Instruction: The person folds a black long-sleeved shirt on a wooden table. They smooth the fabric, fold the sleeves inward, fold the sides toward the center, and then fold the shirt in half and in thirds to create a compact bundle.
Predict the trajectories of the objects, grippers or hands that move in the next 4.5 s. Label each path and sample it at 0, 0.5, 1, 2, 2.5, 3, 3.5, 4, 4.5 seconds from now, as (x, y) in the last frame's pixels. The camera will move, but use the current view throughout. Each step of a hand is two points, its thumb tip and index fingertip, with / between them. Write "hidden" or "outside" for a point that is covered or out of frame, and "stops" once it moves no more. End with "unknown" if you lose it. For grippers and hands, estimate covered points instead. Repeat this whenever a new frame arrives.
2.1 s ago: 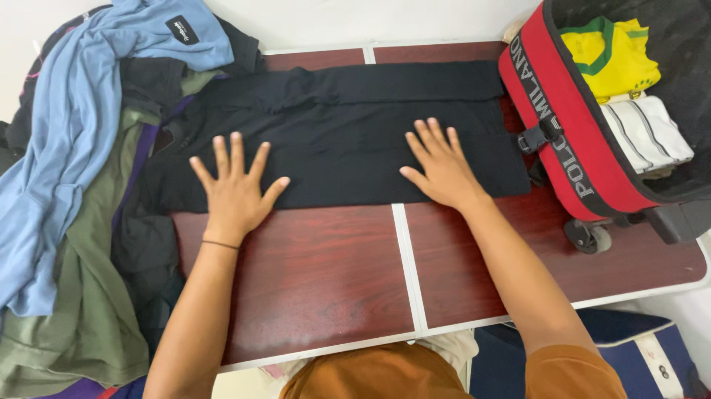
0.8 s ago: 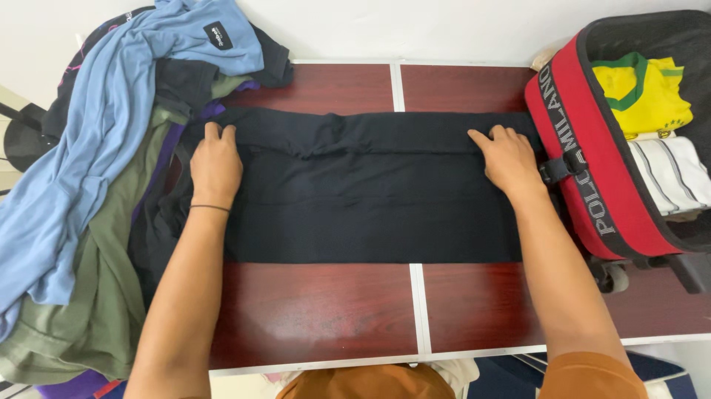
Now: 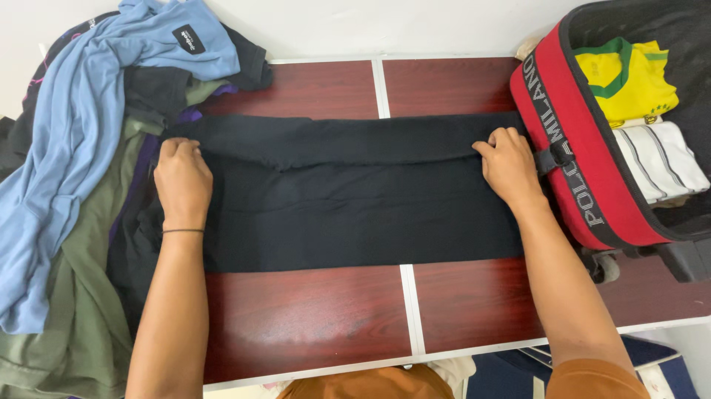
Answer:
left hand: (194, 149)/(196, 145) (305, 142)/(302, 113) (294, 158)/(262, 118) (390, 136)/(393, 117) (441, 112)/(434, 109) (432, 110)/(426, 111) (425, 115)/(421, 115) (282, 120)/(273, 113) (223, 138)/(195, 128)
right hand: (483, 151)/(475, 147) (372, 142)/(365, 122) (402, 146)/(409, 110) (463, 132)/(473, 108) (477, 111)/(477, 109) (482, 110)/(483, 104) (475, 120)/(485, 108) (474, 122)/(496, 103) (480, 122)/(496, 104)

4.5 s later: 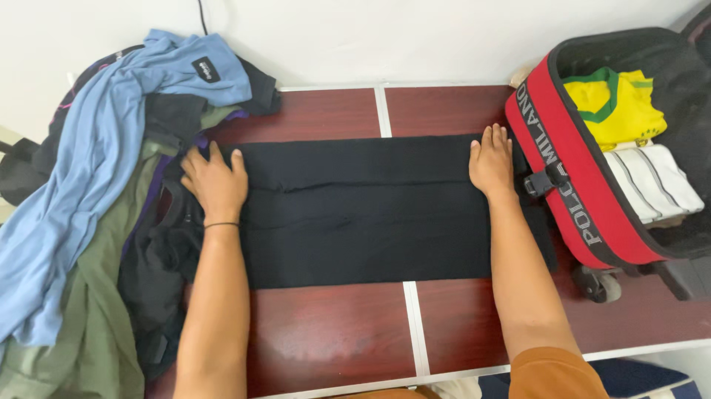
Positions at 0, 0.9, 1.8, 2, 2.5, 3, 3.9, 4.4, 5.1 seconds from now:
black long-sleeved shirt: (355, 213) (354, 211) (359, 214) (349, 213) (335, 215) (356, 226) (374, 217) (368, 203) (352, 183)
left hand: (235, 158)/(210, 148) (319, 175)/(296, 142) (255, 178)/(228, 159) (257, 172)/(232, 152) (194, 172)/(167, 180) (236, 170)/(220, 158) (311, 131)/(310, 121) (294, 117)/(265, 115) (266, 78)/(258, 50)
right hand: (475, 143)/(491, 127) (348, 172)/(350, 144) (453, 156)/(479, 132) (404, 164)/(417, 134) (346, 178)/(346, 151) (363, 184)/(365, 159) (383, 184)/(374, 161) (361, 173)/(363, 145) (309, 176)/(317, 131)

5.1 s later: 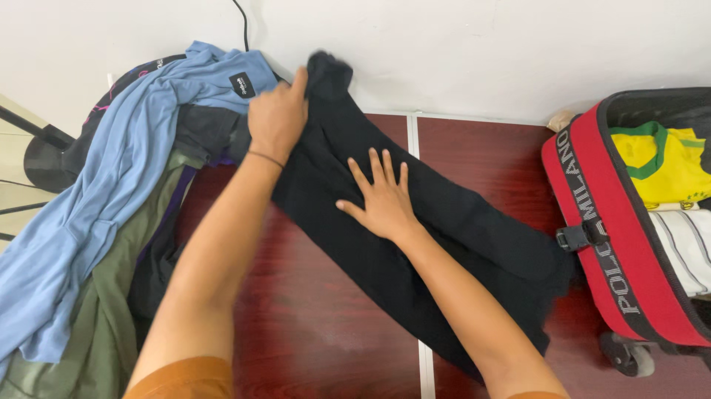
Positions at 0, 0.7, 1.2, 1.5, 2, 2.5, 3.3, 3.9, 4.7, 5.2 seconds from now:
black long-sleeved shirt: (383, 216) (364, 204) (370, 202) (373, 203) (370, 201) stops
left hand: (305, 99)/(301, 70) (303, 102)/(288, 65) (388, 189)/(379, 158) (370, 177)/(367, 155) (347, 183)/(335, 149) (346, 179)/(335, 153) (364, 190)/(362, 172) (361, 192)/(361, 179) (400, 217)/(400, 205) (436, 174)/(444, 149)
right hand: (339, 205)/(352, 159) (366, 186)/(372, 157) (438, 207)/(452, 180) (386, 233)/(402, 198) (397, 232)/(419, 199) (381, 228)/(391, 196) (379, 230)/(397, 197) (385, 232)/(390, 209) (467, 208)/(475, 185) (454, 203)/(467, 174)

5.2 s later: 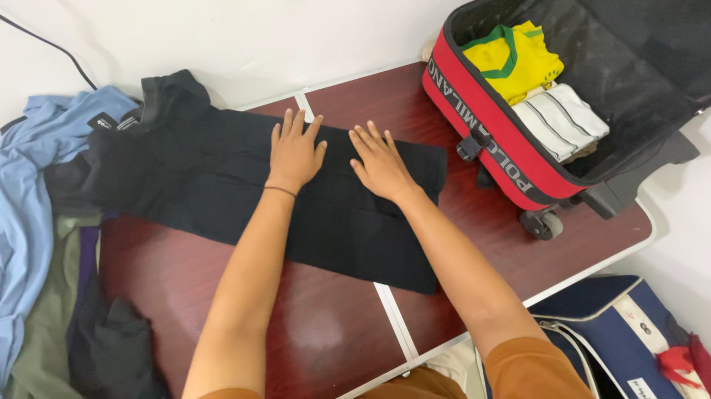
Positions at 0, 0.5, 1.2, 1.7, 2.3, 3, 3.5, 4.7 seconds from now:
left hand: (324, 143)/(320, 118) (275, 166)/(283, 157) (288, 151)/(294, 147) (318, 142)/(310, 119) (293, 140)/(285, 117) (291, 144)/(283, 123) (390, 224)/(401, 214) (426, 294)/(417, 289)
right hand: (352, 164)/(353, 133) (399, 186)/(383, 170) (385, 178)/(376, 168) (366, 166)/(371, 137) (375, 167)/(386, 135) (390, 158)/(400, 132) (411, 164)/(412, 141) (425, 164)/(430, 157)

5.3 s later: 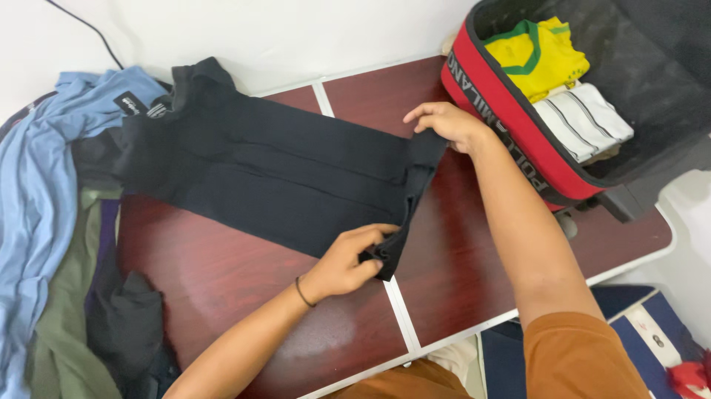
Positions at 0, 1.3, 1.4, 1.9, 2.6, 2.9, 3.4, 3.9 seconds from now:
black long-sleeved shirt: (283, 168) (275, 172) (282, 174) (296, 197) (288, 180) (302, 188) (304, 188) (314, 211)
left hand: (376, 263)/(374, 251) (266, 219)/(259, 204) (269, 216)/(262, 203) (253, 229)/(257, 222) (231, 205)/(209, 181) (239, 207)/(221, 182) (257, 173)/(241, 161) (273, 203)/(260, 190)
right hand: (418, 131)/(408, 125) (364, 156)/(369, 132) (373, 166)/(380, 142) (378, 199)/(388, 173) (346, 147)/(344, 129) (367, 168)/(367, 149) (330, 158)/(332, 139) (330, 189)/(330, 167)

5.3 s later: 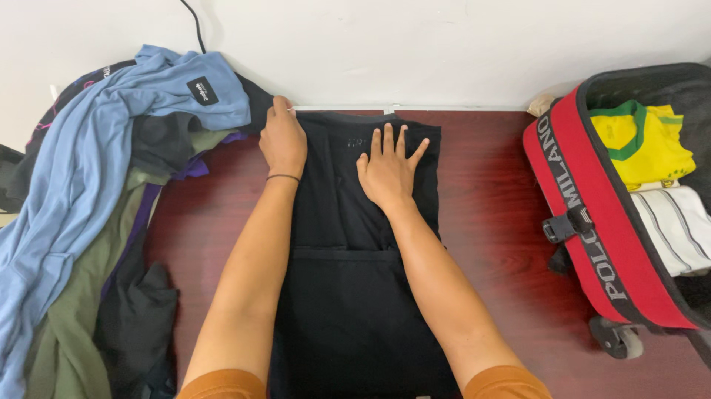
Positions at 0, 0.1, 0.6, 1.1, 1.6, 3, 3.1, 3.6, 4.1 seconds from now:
black long-sleeved shirt: (361, 255) (362, 256) (366, 252) (363, 252) (364, 251) (369, 230) (371, 231) (370, 231) (368, 236)
left hand: (293, 110)/(287, 106) (297, 110)/(288, 104) (340, 168)/(331, 146) (341, 146)/(340, 125) (341, 185)/(330, 150) (356, 303)/(345, 255) (361, 312)/(346, 256) (343, 330)/(320, 264) (361, 360)/(344, 275)
right hand: (364, 157)/(379, 131) (365, 156)/(378, 129) (404, 149)/(405, 141) (379, 155)/(385, 130) (403, 141)/(407, 137) (375, 289)/(384, 253) (376, 297)/(387, 256) (409, 287)/(430, 250) (396, 319)/(417, 270)

